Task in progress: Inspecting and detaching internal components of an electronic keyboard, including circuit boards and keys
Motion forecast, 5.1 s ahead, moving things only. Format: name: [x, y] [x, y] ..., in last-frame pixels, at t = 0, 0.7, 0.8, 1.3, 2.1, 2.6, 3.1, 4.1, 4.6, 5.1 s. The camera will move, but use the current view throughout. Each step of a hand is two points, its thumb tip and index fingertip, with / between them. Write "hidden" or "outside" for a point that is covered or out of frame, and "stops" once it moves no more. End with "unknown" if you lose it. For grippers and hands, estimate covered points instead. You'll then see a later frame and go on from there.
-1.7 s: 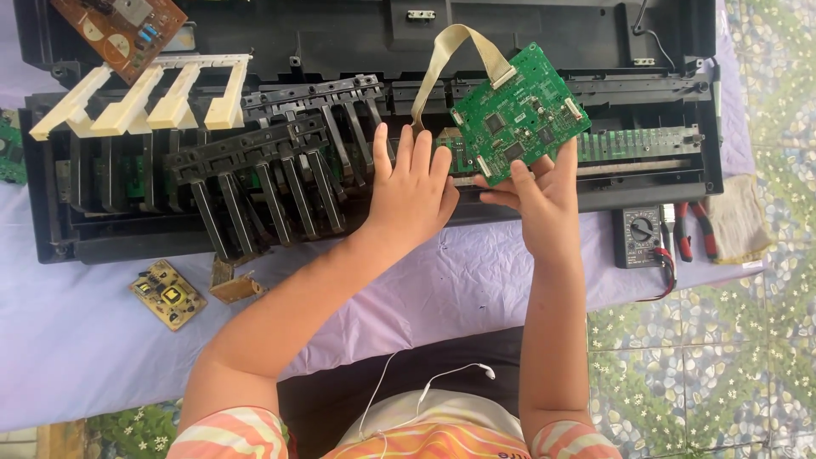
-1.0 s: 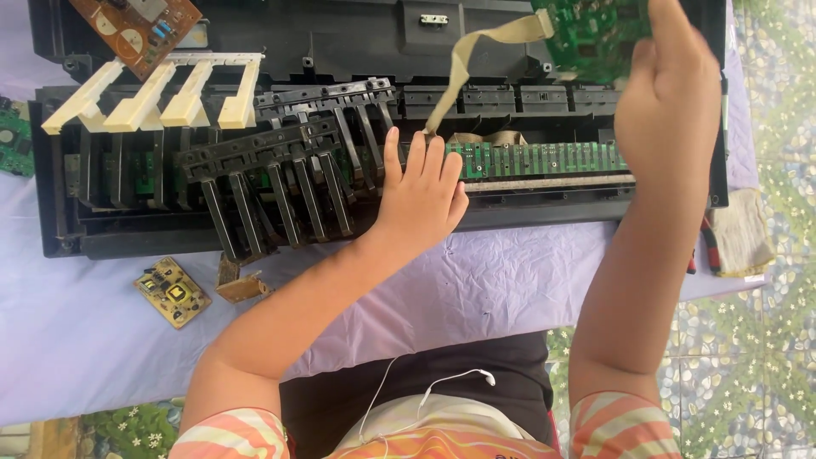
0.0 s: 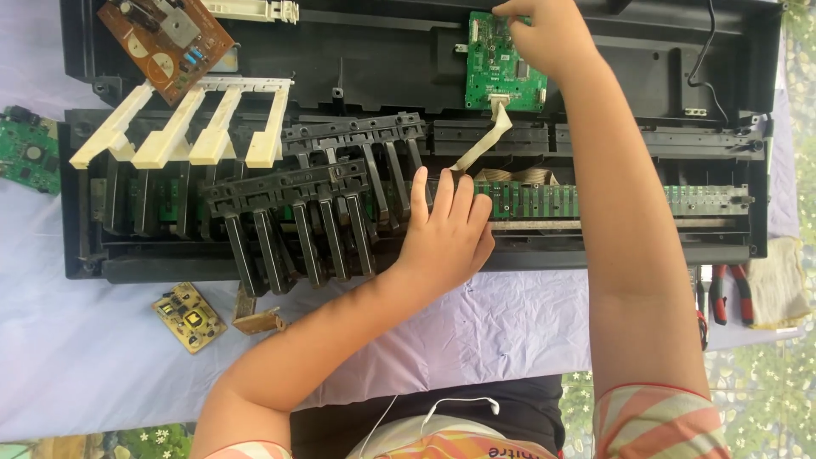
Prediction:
left hand: [484, 222]/[472, 210] [486, 226]/[476, 206] [486, 226]/[477, 206] [485, 236]/[477, 215] [294, 387]/[291, 367] [288, 382]/[284, 372] [284, 382]/[284, 368] outside/[311, 454] [297, 445]/[295, 432] [299, 420]/[297, 411]
right hand: [519, 23]/[497, 11] [553, 228]/[521, 212] [549, 269]/[536, 250] [520, 307]/[523, 286] [529, 313]/[531, 290] [535, 311]/[526, 294] [534, 306]/[525, 289] [529, 283]/[526, 268] stops

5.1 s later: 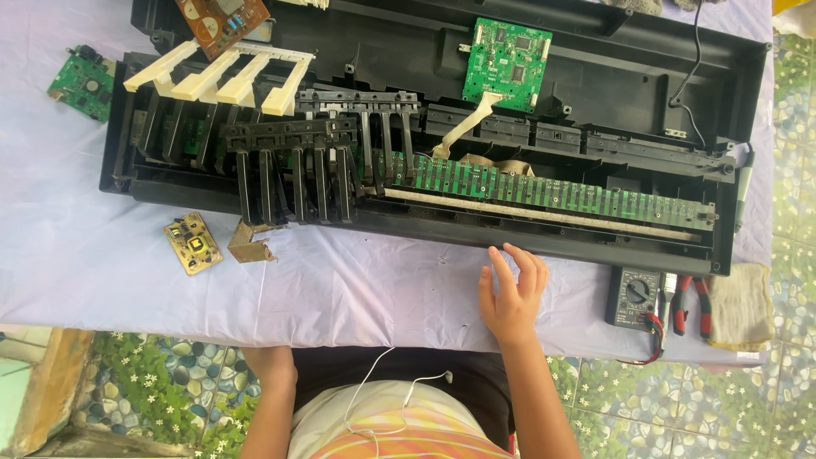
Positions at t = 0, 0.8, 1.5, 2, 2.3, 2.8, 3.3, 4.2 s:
black smartphone: hidden hidden hidden hidden hidden [295, 358] [295, 360] [265, 368]
left hand: [274, 375]/[274, 368] [305, 316]/[301, 313] [315, 320]/[310, 317] [320, 323]/[317, 324] [301, 329]/[303, 329] [288, 362]/[270, 355] [289, 371]/[265, 341] [220, 360]/[249, 341]

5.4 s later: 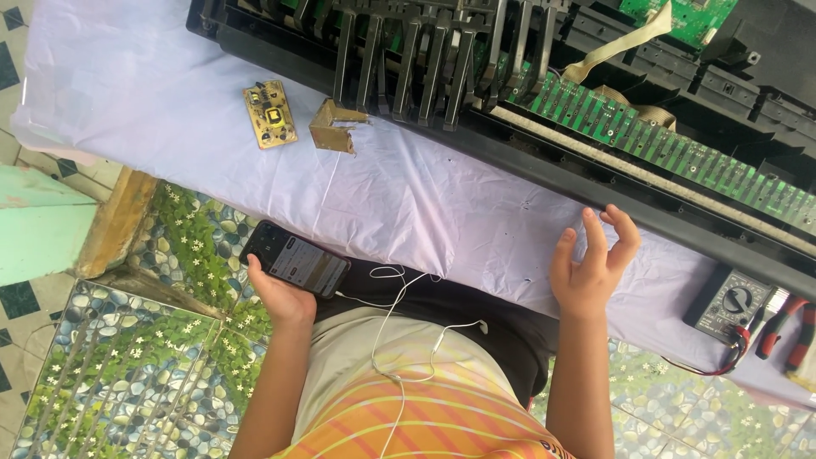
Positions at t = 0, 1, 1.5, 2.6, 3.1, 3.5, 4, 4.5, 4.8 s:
black smartphone: [296, 259] [294, 259] [296, 256] [296, 259] [295, 261] [310, 258] [320, 257] [352, 256] [356, 252]
left hand: [250, 258]/[275, 238] [244, 264]/[274, 239] [255, 255]/[284, 236] [250, 260]/[278, 240] [247, 262]/[278, 242] [271, 247]/[297, 230] [282, 248]/[309, 230] [314, 238]/[343, 221] [318, 224]/[332, 210]
right hand: [576, 228]/[586, 208] [572, 233]/[580, 215] [572, 234]/[580, 217] [370, 257]/[348, 250] [357, 256]/[370, 262] [379, 221]/[377, 229] [381, 245]/[387, 245] stops

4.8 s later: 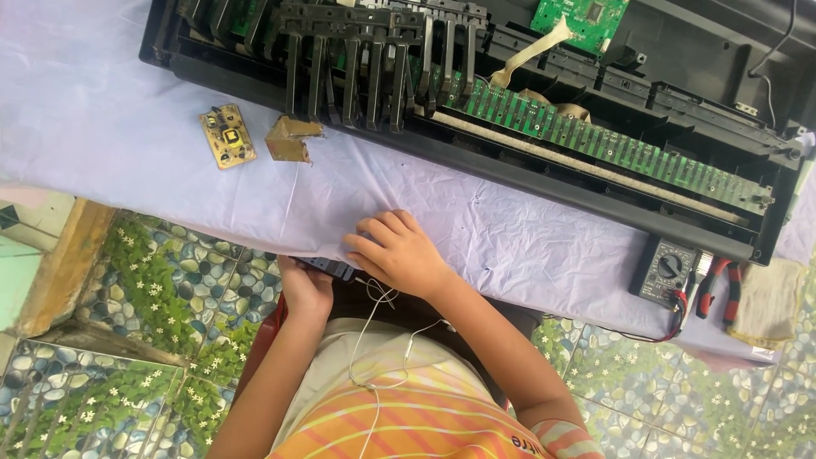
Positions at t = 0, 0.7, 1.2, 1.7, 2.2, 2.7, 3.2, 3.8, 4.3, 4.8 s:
set of black piano keys: [347, 59] [347, 59] [347, 59] [347, 59] [347, 59] [347, 59] [407, 125] [439, 197] stops
set of white piano keys: hidden hidden hidden outside outside outside outside outside outside [51, 42]
left hand: [285, 242]/[299, 229] [274, 247]/[283, 236] [270, 249]/[276, 239] [253, 256]/[259, 245] [298, 251]/[278, 221] [290, 260]/[274, 229] outside outside [25, 30]/[46, 22] [17, 114]/[62, 89]
right hand: [348, 251]/[350, 241] [350, 250]/[347, 235] [355, 246]/[350, 235] [360, 245]/[357, 235] [390, 163]/[394, 130] [396, 88]/[388, 57] [466, 136]/[461, 129] [484, 209]/[489, 197] [484, 213]/[495, 199] [487, 213]/[498, 198]

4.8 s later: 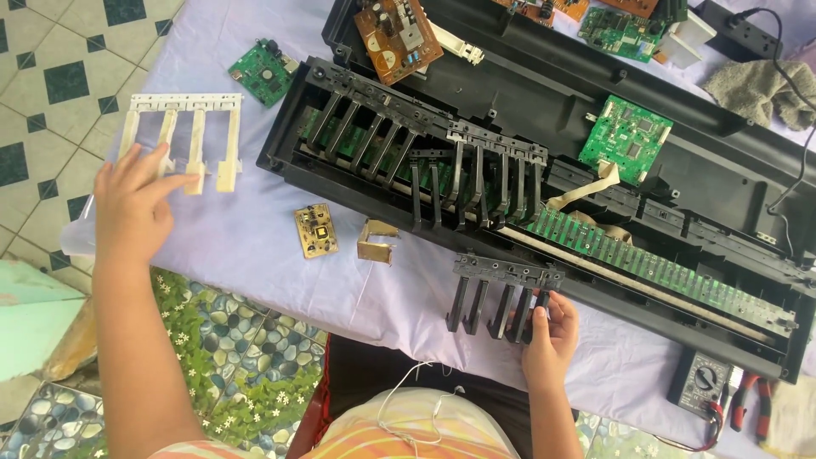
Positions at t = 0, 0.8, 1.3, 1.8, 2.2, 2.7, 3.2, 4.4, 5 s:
set of black piano keys: [502, 292] [503, 292] [500, 293] [493, 294] [493, 294] [504, 292] [393, 237] [228, 106] [228, 106]
set of black piano keys: [492, 167] [492, 167] [492, 167] [492, 167] [492, 167] [492, 167] [492, 167] [505, 165] [290, 139]
small dark green circuit board: [263, 71] [266, 73] [231, 43] outside hidden hidden hidden hidden hidden
left hand: [148, 198]/[190, 181] [244, 75]/[245, 77] [191, 30]/[197, 34] outside [586, 3]/[574, 21] [478, 244]/[486, 201] [355, 275]/[365, 253] [488, 193]/[454, 171] [276, 172]/[258, 158]
right hand: [540, 310]/[550, 297] [541, 311]/[551, 300] [539, 311]/[547, 298] [530, 312]/[537, 298] [531, 311]/[535, 296] [541, 318]/[578, 301] [445, 258]/[456, 227] [481, 227]/[514, 198] [469, 309]/[484, 283]

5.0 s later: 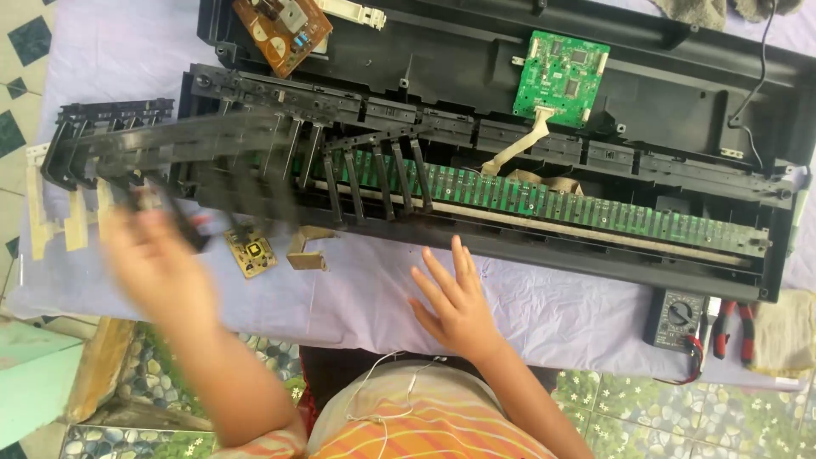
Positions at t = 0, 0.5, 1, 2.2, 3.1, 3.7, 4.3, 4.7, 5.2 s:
set of black piano keys: [172, 166] [87, 128] [100, 123] stops
folded brown cardboard piece: [307, 247] [307, 247] [307, 247] [316, 274] [559, 186] [575, 122] [597, 36] stops
small yellow circuit board: [251, 250] [251, 250] [251, 250] [251, 250] [250, 246] [255, 242] [250, 245] [218, 272] [417, 330]
left hand: [146, 212]/[131, 199] [11, 127]/[17, 128] [345, 278]/[315, 248] [297, 270]/[315, 259] [282, 261]/[226, 247] [277, 263]/[238, 255] [244, 256]/[239, 254] [212, 294]/[218, 287] [396, 339]/[405, 338]
right hand: [412, 298]/[413, 272] [435, 319]/[436, 290] [445, 315]/[444, 289] [442, 316]/[440, 290] [560, 181]/[542, 154] outside [536, 254]/[557, 212] [566, 311]/[576, 281] [444, 320]/[430, 292]

